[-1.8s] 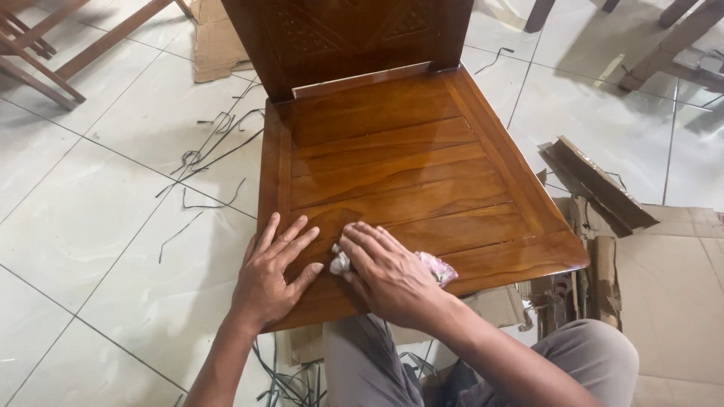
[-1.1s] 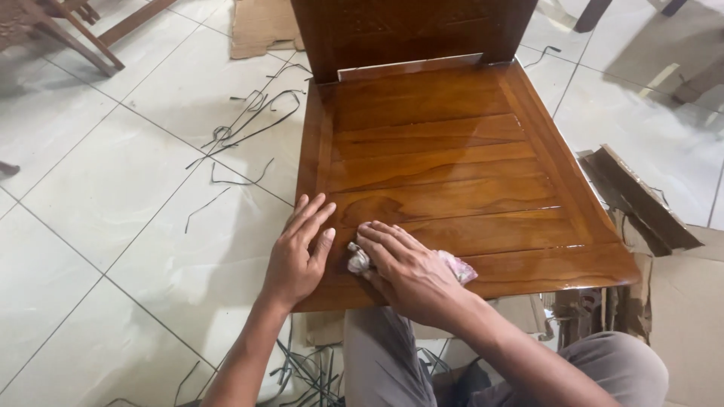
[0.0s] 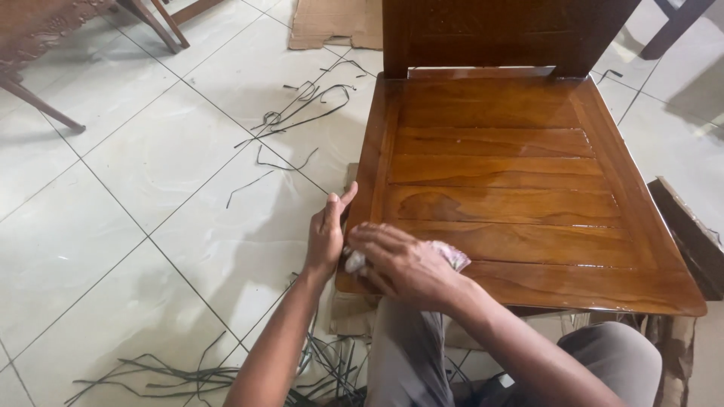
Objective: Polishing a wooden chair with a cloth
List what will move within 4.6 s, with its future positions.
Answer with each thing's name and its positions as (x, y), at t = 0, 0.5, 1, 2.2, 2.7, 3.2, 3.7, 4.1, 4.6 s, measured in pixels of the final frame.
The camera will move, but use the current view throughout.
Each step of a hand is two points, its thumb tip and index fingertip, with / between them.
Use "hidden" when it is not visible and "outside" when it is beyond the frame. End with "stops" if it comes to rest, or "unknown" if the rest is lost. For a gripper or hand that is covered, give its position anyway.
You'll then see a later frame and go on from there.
pink and white cloth: (396, 258) (470, 214) (437, 207) (496, 160) (495, 161) (490, 156) (529, 160) (485, 96) (419, 81)
glossy wooden chair with carved backrest: (498, 139) (478, 125) (484, 117) (484, 110) (481, 109) (480, 111) (482, 106) (479, 96) (479, 83)
left hand: (329, 193)/(352, 182) (373, 209)/(347, 178) (383, 214)/(347, 179) (387, 218)/(347, 180) (386, 213)/(346, 178) (388, 215)/(346, 178) (387, 217)/(347, 179) (387, 217)/(345, 179) (384, 211)/(342, 175)
right hand: (364, 269)/(355, 246) (448, 222)/(443, 194) (413, 215)/(406, 184) (471, 162)/(473, 139) (477, 164)/(479, 140) (474, 153)/(475, 133) (509, 165)/(507, 139) (466, 92)/(473, 79) (397, 80)/(401, 61)

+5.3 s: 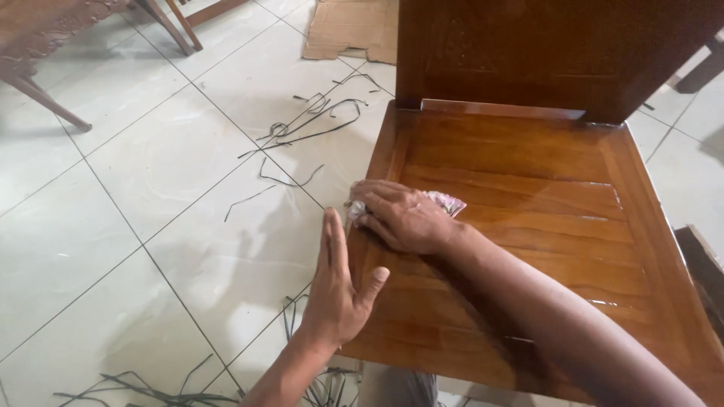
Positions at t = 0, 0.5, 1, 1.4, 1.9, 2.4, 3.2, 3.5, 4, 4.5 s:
pink and white cloth: (396, 207) (423, 310) (568, 343) (613, 346) (660, 303) (644, 308) (637, 269) (663, 253) (675, 247) (660, 245)
glossy wooden chair with carved backrest: (520, 164) (534, 187) (522, 182) (530, 180) (534, 182) (541, 169) (542, 163) (536, 151) (557, 150) (551, 161)
left hand: (384, 270)/(333, 214) (386, 309)/(365, 234) (437, 361)/(457, 303) (448, 375)/(461, 307) (447, 363)/(441, 296) (400, 238)/(371, 206) (410, 233)/(383, 208) (576, 329)/(558, 283) (625, 329)/(596, 283) (626, 337)/(600, 283)
right hand: (360, 219)/(356, 198) (371, 330)/(364, 300) (531, 342)/(532, 306) (586, 345)/(593, 314) (651, 313)/(668, 290) (626, 318)/(649, 293) (621, 281)/(646, 252) (638, 253)/(653, 239) (653, 244)/(650, 253) (631, 243)/(631, 247)

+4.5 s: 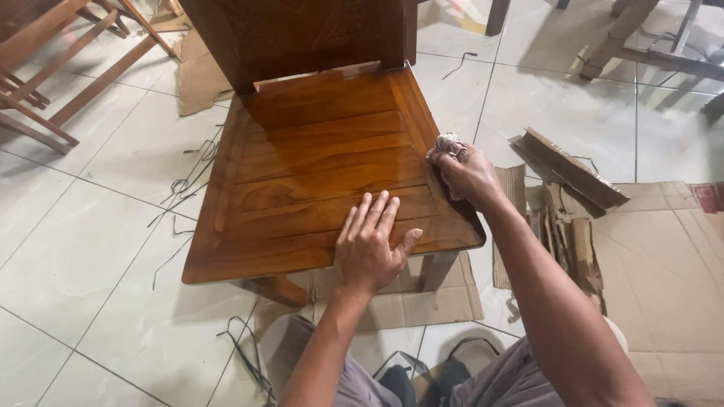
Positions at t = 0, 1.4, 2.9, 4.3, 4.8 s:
pink and white cloth: (449, 150) (476, 183) (444, 212) (450, 141) (360, 152)
glossy wooden chair with carved backrest: (326, 119) (315, 120) (280, 142) (259, 145) (195, 123)
left hand: (422, 232)/(397, 199) (229, 247)/(232, 237) (276, 277)/(279, 265) (364, 295)/(331, 276) (163, 201)/(95, 206)
right hand: (425, 158)/(438, 160) (468, 185)/(478, 173) (428, 208)/(440, 195) (444, 152)/(455, 129) (322, 178)/(305, 147)

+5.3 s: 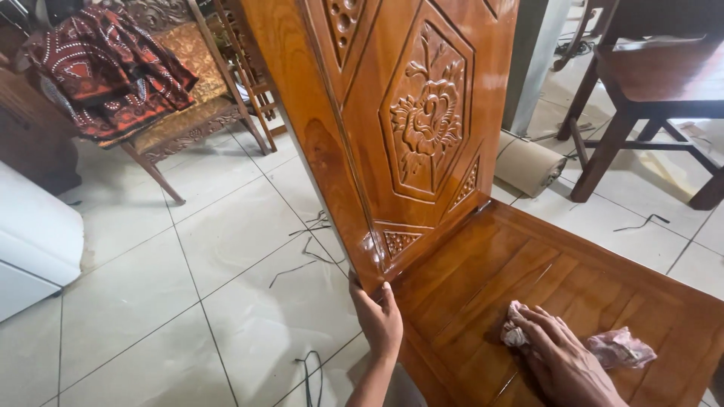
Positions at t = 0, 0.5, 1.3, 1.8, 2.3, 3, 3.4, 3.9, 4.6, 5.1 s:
pink and white cloth: (571, 339) (540, 342) (417, 194) (420, 178) (402, 176) (385, 253) (401, 214) (437, 209) (504, 139) (501, 119)
glossy wooden chair with carved backrest: (430, 226) (430, 220) (410, 186) (409, 178) (403, 179) (421, 201) (420, 199) (410, 201) (399, 201) (402, 200)
left hand: (386, 289)/(356, 270) (382, 284)/(363, 273) (369, 287)/(364, 279) (367, 291)/(360, 282) (369, 295)/(364, 286) (366, 301)/(357, 274) (377, 280)/(364, 270) (376, 273)/(358, 264) (363, 279)/(365, 276) (355, 281)/(362, 283)
right hand: (517, 353)/(515, 311) (489, 355)/(483, 314) (399, 204)/(417, 174) (405, 195)/(416, 165) (389, 193)/(403, 156) (366, 281)/(357, 263) (399, 229)/(396, 206) (429, 213)/(429, 192) (504, 131)/(505, 126) (494, 121)/(509, 101)

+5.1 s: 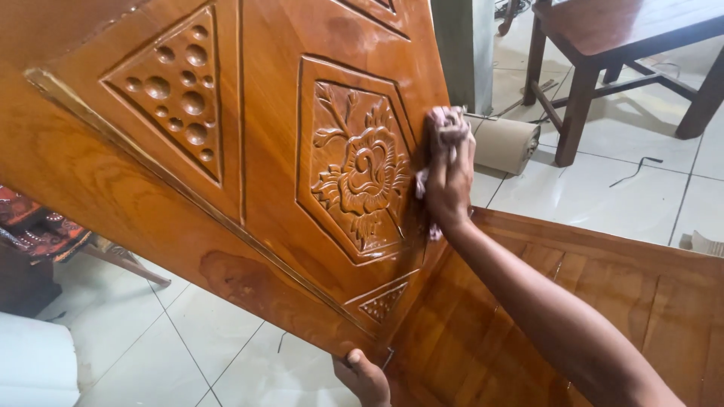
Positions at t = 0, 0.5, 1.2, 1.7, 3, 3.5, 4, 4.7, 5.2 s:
pink and white cloth: (445, 145) (443, 141) (433, 89) (408, 47) (268, 121) (276, 107) (250, 123) (338, 125) (404, 133)
glossy wooden chair with carved backrest: (373, 243) (371, 245) (381, 243) (382, 239) (372, 245) (383, 246) stops
right hand: (438, 149)/(447, 122) (433, 143)/(444, 112) (425, 102)/(433, 66) (400, 65)/(403, 31) (269, 136)/(242, 82) (280, 115)/(254, 63) (261, 124)/(242, 68) (335, 138)/(330, 89) (407, 154)/(413, 113)

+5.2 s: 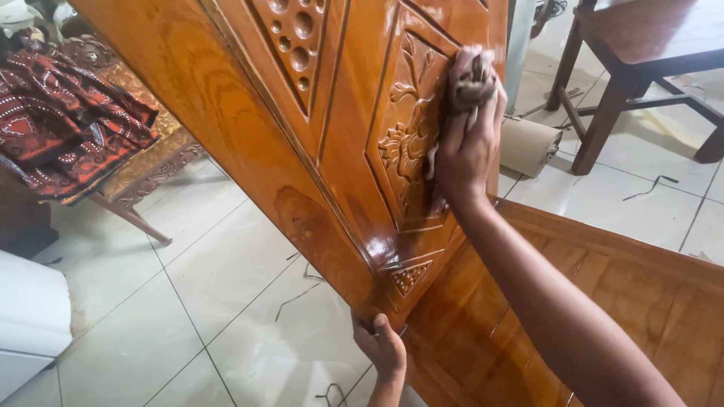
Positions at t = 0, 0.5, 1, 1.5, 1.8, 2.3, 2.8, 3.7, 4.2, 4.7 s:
pink and white cloth: (467, 90) (333, 100) (316, 175) (363, 281) (360, 254) (403, 202) (409, 190) (444, 135) (445, 136) (415, 149)
glossy wooden chair with carved backrest: (413, 215) (409, 223) (424, 212) (423, 217) (431, 217) (425, 217) (421, 217) (415, 216) stops
left hand: (378, 315)/(375, 300) (377, 316)/(378, 305) (377, 313)/(382, 315) (369, 324)/(361, 294) (371, 328)/(380, 293) (368, 333)/(385, 299) (367, 331)/(375, 292) (368, 329)/(372, 291) stops
right hand: (465, 114)/(481, 71) (314, 127)/(319, 68) (287, 197)/(285, 154) (348, 300)/(337, 278) (341, 273)/(336, 238) (403, 218)/(403, 176) (407, 203)/(411, 161) (442, 152)/(449, 112) (440, 154)/(447, 116) (406, 158)/(408, 112)

